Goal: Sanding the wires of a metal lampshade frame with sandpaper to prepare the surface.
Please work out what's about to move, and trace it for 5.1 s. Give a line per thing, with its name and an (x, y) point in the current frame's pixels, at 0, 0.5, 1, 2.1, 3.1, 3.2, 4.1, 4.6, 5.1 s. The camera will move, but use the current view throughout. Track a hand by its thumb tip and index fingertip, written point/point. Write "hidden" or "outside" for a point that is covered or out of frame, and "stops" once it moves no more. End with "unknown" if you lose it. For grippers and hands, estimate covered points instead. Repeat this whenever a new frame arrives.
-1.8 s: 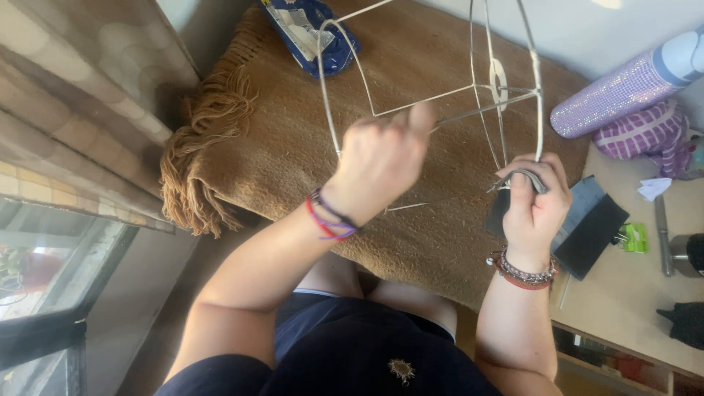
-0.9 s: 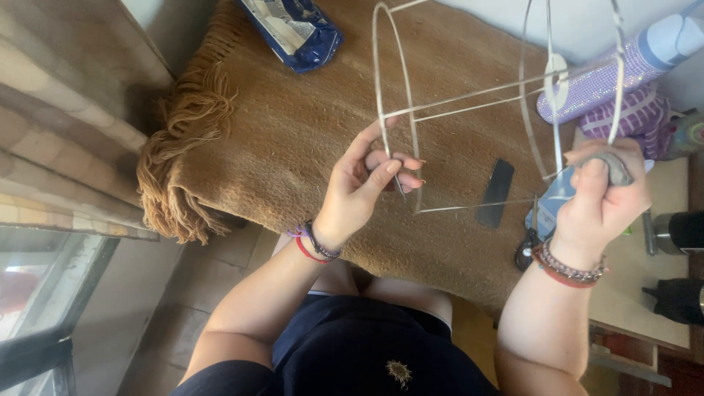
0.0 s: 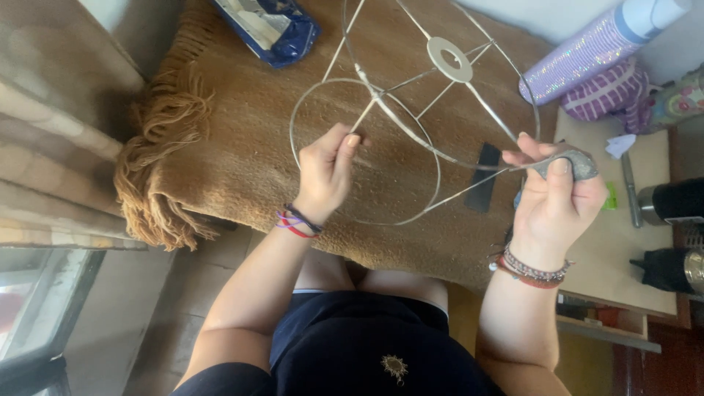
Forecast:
white wire lampshade frame: (409, 101) (407, 100) (430, 115) (368, 116) (392, 110) (393, 108) (388, 96) (384, 90) (384, 90)
small folded gray sandpaper piece: (568, 165) (530, 200) (516, 205) hidden (452, 192) (423, 205) (433, 194) (420, 191) (410, 200)
left hand: (354, 138)/(367, 146) (337, 145)/(355, 152) (409, 120)/(432, 120) (464, 181)/(469, 181) (404, 212)/(396, 213) (404, 211)/(393, 215) (400, 210)/(395, 209) (394, 208)/(389, 206) (394, 208)/(388, 206)
right hand: (550, 159)/(534, 154) (522, 197)/(533, 185) (522, 196)/(529, 188) (447, 192)/(449, 191) (453, 203)/(439, 192) (438, 214)/(423, 204) (433, 216)/(420, 204) (426, 209)/(415, 199) (420, 213)/(406, 204)

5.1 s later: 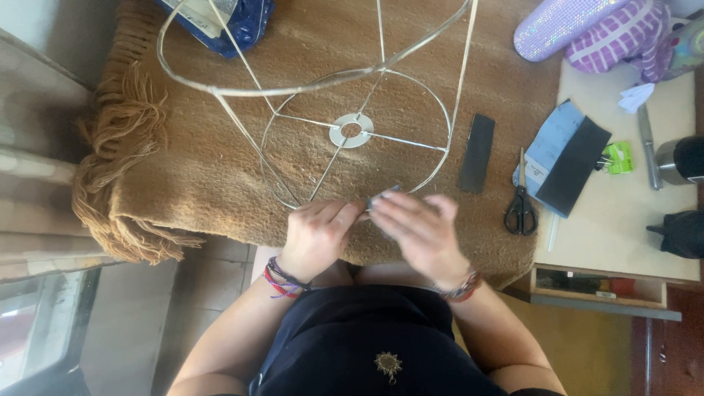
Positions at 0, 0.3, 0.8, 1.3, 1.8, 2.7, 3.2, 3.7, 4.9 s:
white wire lampshade frame: (339, 79) (340, 80) (321, 65) (325, 71) (322, 65) (307, 57) (305, 52) (302, 48) (349, 85)
small folded gray sandpaper piece: (383, 201) (410, 186) (434, 175) (426, 173) (434, 167) (374, 201) (382, 187) (378, 182) (423, 191)
left hand: (365, 213)/(360, 211) (365, 212)/(361, 210) (360, 207)/(355, 201) (363, 208)/(360, 203) (363, 204)/(359, 199) (356, 199)/(351, 193) (352, 196)/(348, 191) (351, 195)/(347, 190) (376, 212)/(370, 213)
right hand: (395, 215)/(380, 206) (409, 207)/(399, 203) (443, 214)/(424, 191) (430, 181)/(417, 170) (436, 185)/(418, 169) (397, 203)/(383, 186) (406, 194)/(392, 172) (406, 191)/(390, 168) (433, 199)/(411, 188)

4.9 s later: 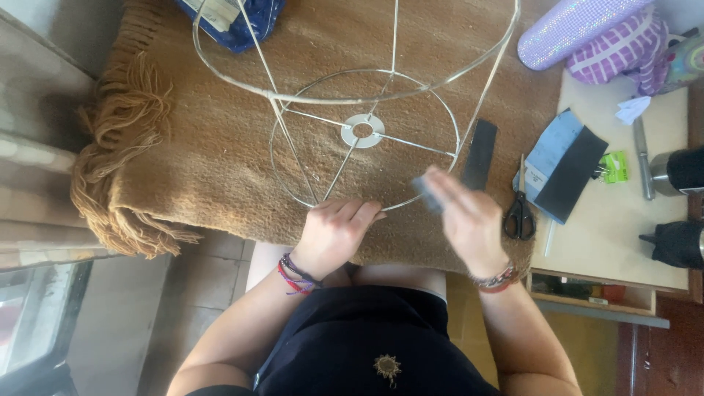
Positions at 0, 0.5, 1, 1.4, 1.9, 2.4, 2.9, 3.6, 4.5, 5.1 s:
white wire lampshade frame: (359, 84) (371, 82) (376, 88) (377, 93) (378, 89) (372, 61) (376, 53) (374, 56) (408, 64) (410, 64)
small folded gray sandpaper piece: (428, 191) (416, 204) (422, 217) (435, 199) (428, 202) (411, 193) (416, 186) (442, 184) (447, 188) (440, 191)
left hand: (381, 211)/(375, 211) (387, 209)/(383, 210) (389, 213)/(382, 213) (385, 214)/(381, 214) (386, 211)/(380, 214) (384, 198)/(385, 200) (385, 190)/(387, 194) (359, 202)/(362, 196) (401, 186)/(393, 182) (404, 187)/(396, 184)
right hand: (437, 200)/(416, 188) (430, 206)/(411, 193) (438, 213)/(414, 201) (449, 207)/(425, 193) (438, 211)/(416, 197) (424, 197)/(406, 179) (425, 190)/(408, 171) (451, 180)/(433, 170) (439, 197)/(435, 178) (441, 196)/(434, 177)

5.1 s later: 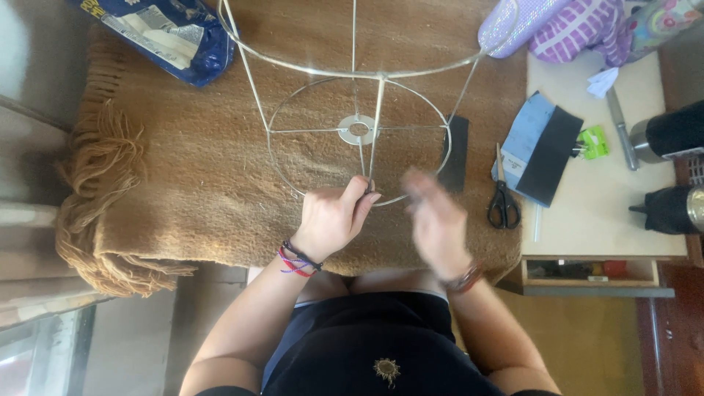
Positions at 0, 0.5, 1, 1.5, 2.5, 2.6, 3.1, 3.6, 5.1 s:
white wire lampshade frame: (361, 77) (357, 64) (350, 54) (354, 60) (361, 77) (363, 82) (364, 85) (361, 89) (336, 28)
small folded gray sandpaper piece: (414, 195) (414, 184) (378, 196) (394, 199) (395, 210) (426, 196) (388, 216) (411, 205) (382, 146)
left hand: (374, 196)/(367, 194) (370, 187)/(361, 190) (362, 176)/(352, 180) (369, 184)/(360, 186) (369, 199)/(363, 197) (367, 200)/(361, 199) (364, 202)/(359, 198) (363, 204)/(358, 200) (355, 132)/(348, 136)
right hand: (416, 199)/(405, 181) (415, 187)/(406, 171) (386, 196)/(383, 173) (404, 197)/(394, 185) (405, 213)/(390, 199) (422, 206)/(409, 191) (398, 222)/(382, 206) (413, 218)/(399, 202) (401, 161)/(393, 127)

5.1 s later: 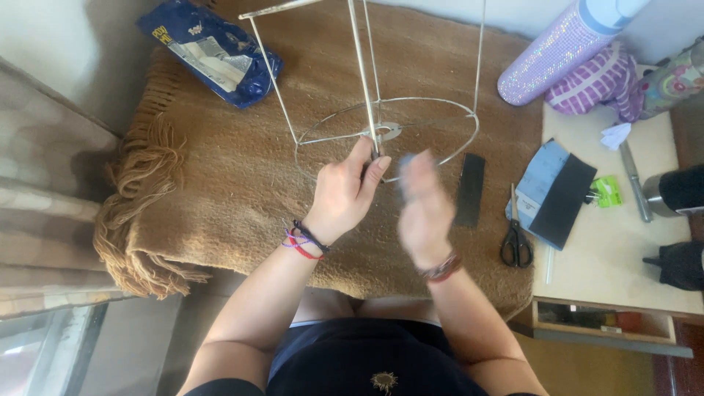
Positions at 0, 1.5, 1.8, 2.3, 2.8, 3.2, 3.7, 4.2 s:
white wire lampshade frame: (376, 68) (377, 128) (377, 124) (377, 128) (376, 121) (378, 119) (373, 111) (373, 102)
small folded gray sandpaper piece: (406, 174) (404, 237) (374, 244) (399, 238) (367, 243) (383, 239) (388, 233) (389, 219)
left hand: (384, 159)/(376, 162) (360, 230)/(356, 225) (361, 227)/(357, 223) (359, 227)/(354, 225) (365, 223)/(358, 222) (363, 224)/(357, 222) (360, 215)/(355, 215) (355, 207)/(355, 210)
right hand: (423, 189)/(418, 158) (406, 242)/(390, 231) (385, 245)/(369, 234) (398, 242)/(383, 232) (377, 240)/(363, 232) (388, 239)/(372, 229) (400, 234)/(384, 225) (400, 226)/(385, 215)

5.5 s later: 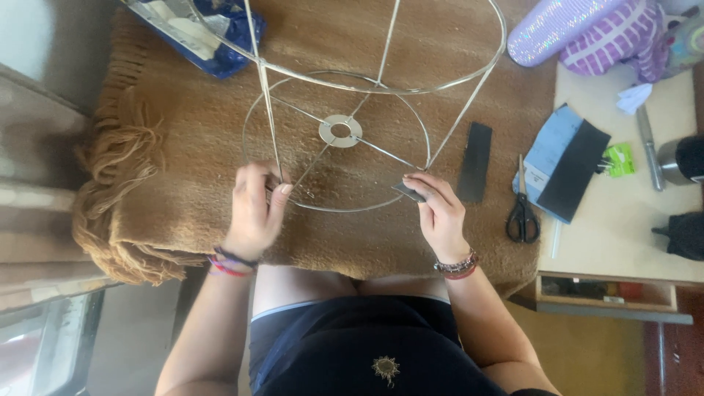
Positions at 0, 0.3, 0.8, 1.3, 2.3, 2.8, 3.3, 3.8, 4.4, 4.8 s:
white wire lampshade frame: (345, 79) (306, 114) (302, 116) (295, 115) (308, 114) (310, 109) (308, 108) (311, 97) (320, 99) (329, 107)
small folded gray sandpaper piece: (409, 191) (397, 197) (459, 199) (417, 210) (378, 232) (389, 221) (396, 218) (403, 221) (403, 219) (397, 230)
left hand: (285, 183)/(280, 180) (376, 231)/(372, 210) (368, 231)/(361, 228) (360, 233)/(354, 232) (355, 237)/(356, 230) (358, 235)/(356, 229) (356, 233)/(356, 229) (357, 231)/(360, 228) (359, 233)/(362, 231) (362, 238)/(363, 233)
right hand: (420, 192)/(406, 182) (407, 200)/(393, 192) (464, 201)/(454, 197) (426, 213)/(427, 191) (376, 213)/(382, 235) (383, 203)/(392, 231) (386, 204)/(393, 228) (392, 206)/(391, 227) (395, 206)/(396, 234) (392, 209)/(403, 246)

